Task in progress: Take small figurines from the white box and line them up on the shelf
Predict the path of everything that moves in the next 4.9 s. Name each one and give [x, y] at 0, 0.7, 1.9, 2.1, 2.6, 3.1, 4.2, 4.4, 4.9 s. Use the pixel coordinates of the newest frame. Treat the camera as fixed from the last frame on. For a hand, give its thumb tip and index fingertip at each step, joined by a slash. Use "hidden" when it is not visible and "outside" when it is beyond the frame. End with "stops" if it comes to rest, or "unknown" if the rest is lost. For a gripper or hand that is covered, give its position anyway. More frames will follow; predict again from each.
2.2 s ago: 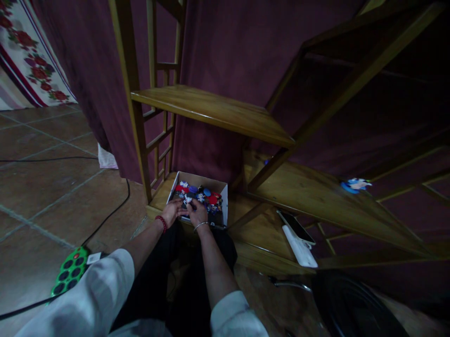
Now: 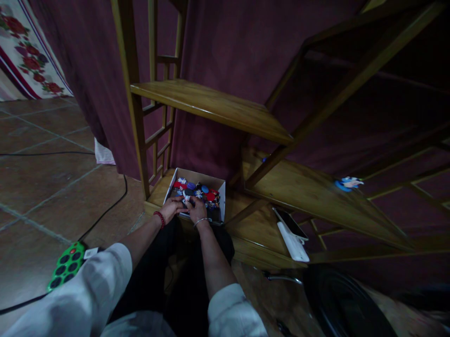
white cat figurine on black base: [186, 200] [189, 204] [238, 219] [261, 222] [311, 219] [333, 204] [348, 188] [350, 186] [343, 182]
left hand: [184, 207]/[186, 201] [187, 211]/[188, 205] [238, 227]/[239, 216] [259, 230]/[255, 216] [306, 226]/[304, 214] [327, 212]/[329, 203] [333, 200]/[343, 191] [332, 198]/[344, 189] [329, 193]/[342, 188]
right hand: [186, 202]/[186, 198] [187, 211]/[189, 200] [235, 227]/[238, 213] [254, 234]/[258, 219] [305, 235]/[311, 217] [324, 216]/[327, 202] [335, 195]/[348, 188] [336, 192]/[352, 187] [332, 189]/[346, 185]

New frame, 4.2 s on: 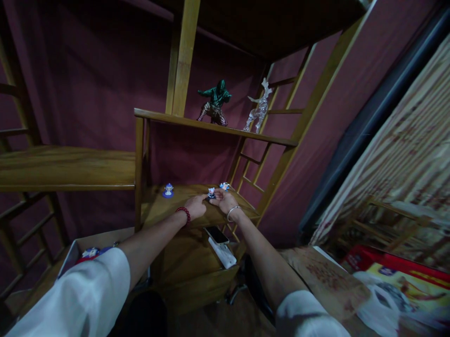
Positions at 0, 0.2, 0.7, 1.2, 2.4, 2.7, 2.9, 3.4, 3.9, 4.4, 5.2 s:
white cat figurine on black base: [211, 194] [213, 192] [212, 190] [212, 187] [208, 187] stops
left hand: [204, 207]/[210, 197] [206, 205]/[212, 195] [206, 201]/[214, 194] [208, 200]/[212, 191] [210, 196]/[208, 192] [209, 196]/[208, 192] [210, 196]/[208, 192] [210, 196]/[209, 191] [209, 198]/[207, 193] [202, 204]/[201, 201] unknown
right hand: [209, 202]/[213, 194] [210, 199]/[216, 192] [211, 196]/[216, 191] [212, 193]/[216, 188] [211, 192]/[210, 192] [212, 192]/[209, 191] [212, 192]/[210, 191] [212, 192]/[210, 191] [213, 192]/[212, 191] [207, 191]/[206, 189] [166, 192]/[168, 183]

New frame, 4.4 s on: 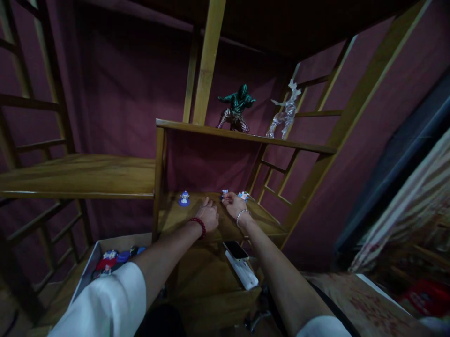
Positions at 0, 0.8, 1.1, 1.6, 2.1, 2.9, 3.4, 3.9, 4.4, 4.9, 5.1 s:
purple and white figurine: [184, 198] [184, 196] [185, 195] [184, 198] [190, 202] [194, 206] stops
right hand: [224, 201]/[222, 198] [181, 200]/[183, 191] [181, 199]/[183, 191] [183, 199]/[182, 194] [188, 205]/[187, 198] [189, 212]/[194, 195] [193, 217]/[201, 202] [181, 238]/[178, 229] [134, 282]/[127, 275] [115, 296]/[105, 293] [119, 298]/[110, 296]

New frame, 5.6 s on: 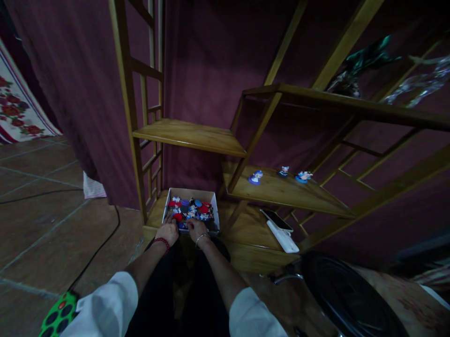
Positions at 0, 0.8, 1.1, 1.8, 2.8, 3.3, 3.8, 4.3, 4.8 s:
left hand: [176, 225]/[178, 222] [177, 217]/[178, 215] [177, 216]/[178, 211] [177, 214]/[178, 209] [177, 211]/[179, 208] [184, 211]/[184, 211] [184, 215]/[187, 212] [180, 217]/[180, 213] [181, 218]/[178, 215]
right hand: [190, 225]/[185, 223] [180, 219]/[175, 216] [181, 222]/[176, 214] [179, 226]/[177, 211] [182, 221]/[177, 210] [190, 218]/[185, 209] [191, 215]/[189, 208] [185, 214]/[185, 210] [181, 216]/[180, 213]

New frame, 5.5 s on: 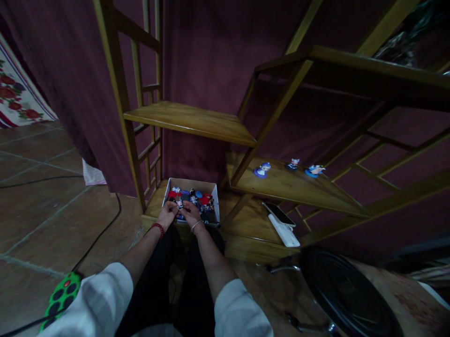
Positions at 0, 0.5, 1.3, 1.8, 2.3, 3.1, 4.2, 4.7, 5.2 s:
small white-headed figurine: [180, 204] [181, 204] [193, 201] [193, 202] [195, 205] [195, 205] [195, 205] [194, 204] [191, 207]
left hand: [180, 207]/[176, 206] [181, 207]/[180, 204] [180, 211]/[182, 209] [178, 211]/[182, 207] [169, 210]/[173, 206] [175, 212]/[179, 210] [185, 207]/[186, 198] [185, 210]/[189, 199] [183, 205]/[182, 193]
right hand: [181, 210]/[182, 203] [182, 207]/[181, 202] [192, 203]/[191, 199] [194, 205]/[193, 202] [195, 207]/[195, 204] [196, 207]/[195, 204] [195, 207]/[193, 204] [195, 207]/[192, 206] [192, 208]/[190, 206]

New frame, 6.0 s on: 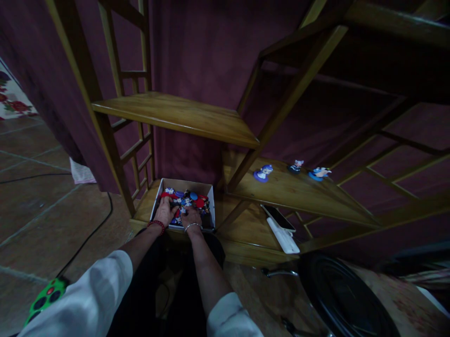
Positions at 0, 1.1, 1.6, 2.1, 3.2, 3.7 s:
right hand: [183, 213]/[183, 209] [182, 212]/[182, 208] [182, 212]/[181, 208] [180, 212]/[179, 208] [182, 213]/[185, 208] [181, 203]/[184, 200]

